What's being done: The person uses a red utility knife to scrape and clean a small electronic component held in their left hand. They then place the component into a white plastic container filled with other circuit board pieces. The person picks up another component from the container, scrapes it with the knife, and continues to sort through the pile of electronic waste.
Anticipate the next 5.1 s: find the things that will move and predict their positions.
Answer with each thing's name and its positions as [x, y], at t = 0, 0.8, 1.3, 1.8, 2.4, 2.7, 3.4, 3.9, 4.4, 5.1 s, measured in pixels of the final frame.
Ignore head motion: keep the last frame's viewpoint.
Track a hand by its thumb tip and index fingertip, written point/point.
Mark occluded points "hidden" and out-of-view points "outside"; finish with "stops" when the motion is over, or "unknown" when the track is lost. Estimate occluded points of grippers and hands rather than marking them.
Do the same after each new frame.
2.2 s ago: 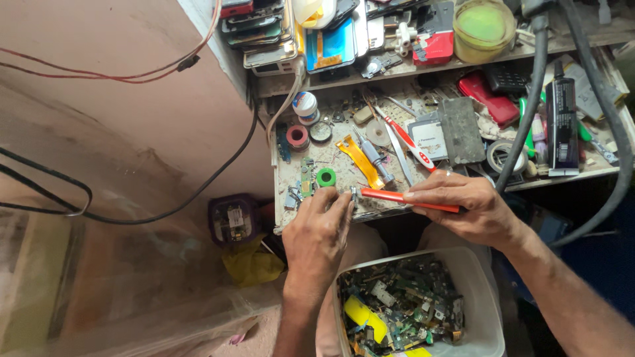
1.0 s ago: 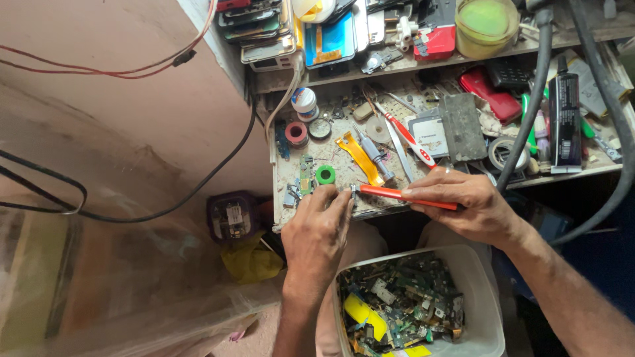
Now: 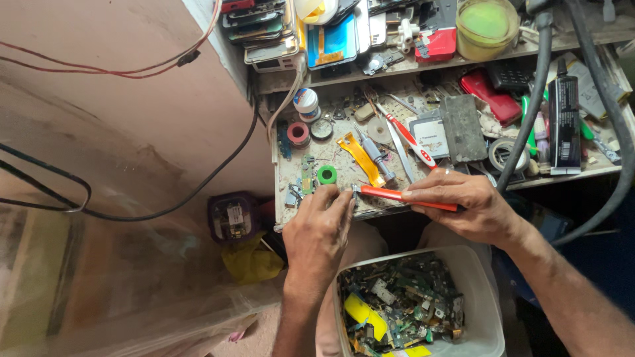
red utility knife: [405, 196] [406, 196] [408, 197] [435, 165] [462, 212] [447, 205] [427, 196] [406, 191] [400, 189] [398, 188]
right hand: [420, 213]/[406, 195] [421, 212]/[408, 194] [422, 212]/[410, 194] [465, 178]/[444, 160] [488, 213]/[456, 195] [457, 221]/[436, 205] [433, 206]/[420, 185] [408, 200]/[388, 183] [395, 201]/[370, 184] [396, 200]/[369, 182]

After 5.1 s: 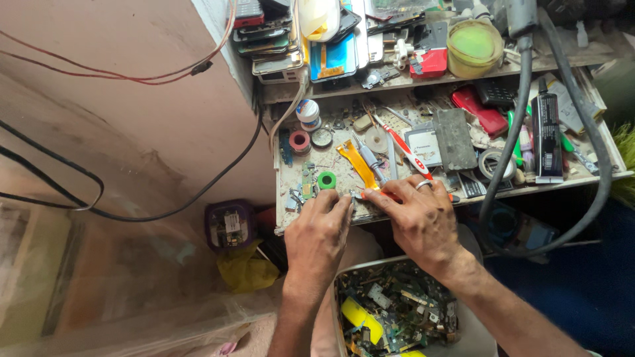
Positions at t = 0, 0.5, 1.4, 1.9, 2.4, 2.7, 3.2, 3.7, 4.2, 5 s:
red utility knife: [395, 196] [401, 198] [406, 287] [431, 285] [414, 287] [411, 288] [417, 288] [435, 264] [405, 199] [399, 200]
small electronic component: [353, 198] [353, 200] [354, 212] [354, 212] [354, 212] [354, 212] [354, 212] [354, 212] [356, 205] [356, 203]
left hand: [352, 209]/[348, 196] [352, 210]/[348, 198] [373, 287]/[372, 282] [317, 278]/[319, 278] [325, 279]/[333, 290] [375, 289]/[372, 282] [372, 290]/[367, 288] [344, 278]/[340, 281] [357, 217]/[353, 204] [358, 215]/[352, 199]
right hand: [393, 208]/[367, 190] [396, 210]/[377, 193] [409, 297]/[404, 279] [429, 290]/[430, 276] [414, 298]/[412, 281] [417, 300]/[407, 288] [421, 305]/[405, 291] [444, 273]/[440, 258] [397, 208]/[377, 195] [400, 212]/[367, 193]

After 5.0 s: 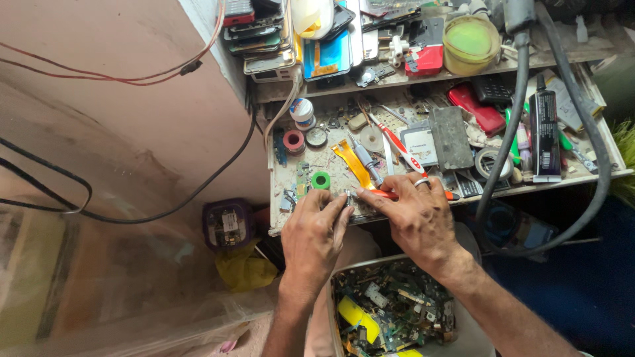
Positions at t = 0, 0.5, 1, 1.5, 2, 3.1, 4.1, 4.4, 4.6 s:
red utility knife: [392, 195] [389, 195] [398, 197] [412, 192] [407, 181] [393, 203] [386, 199] stops
right hand: [393, 208]/[359, 189] [389, 207]/[356, 191] [395, 207]/[370, 189] [411, 207]/[403, 178] [404, 191]/[399, 169] [408, 217]/[391, 201] stops

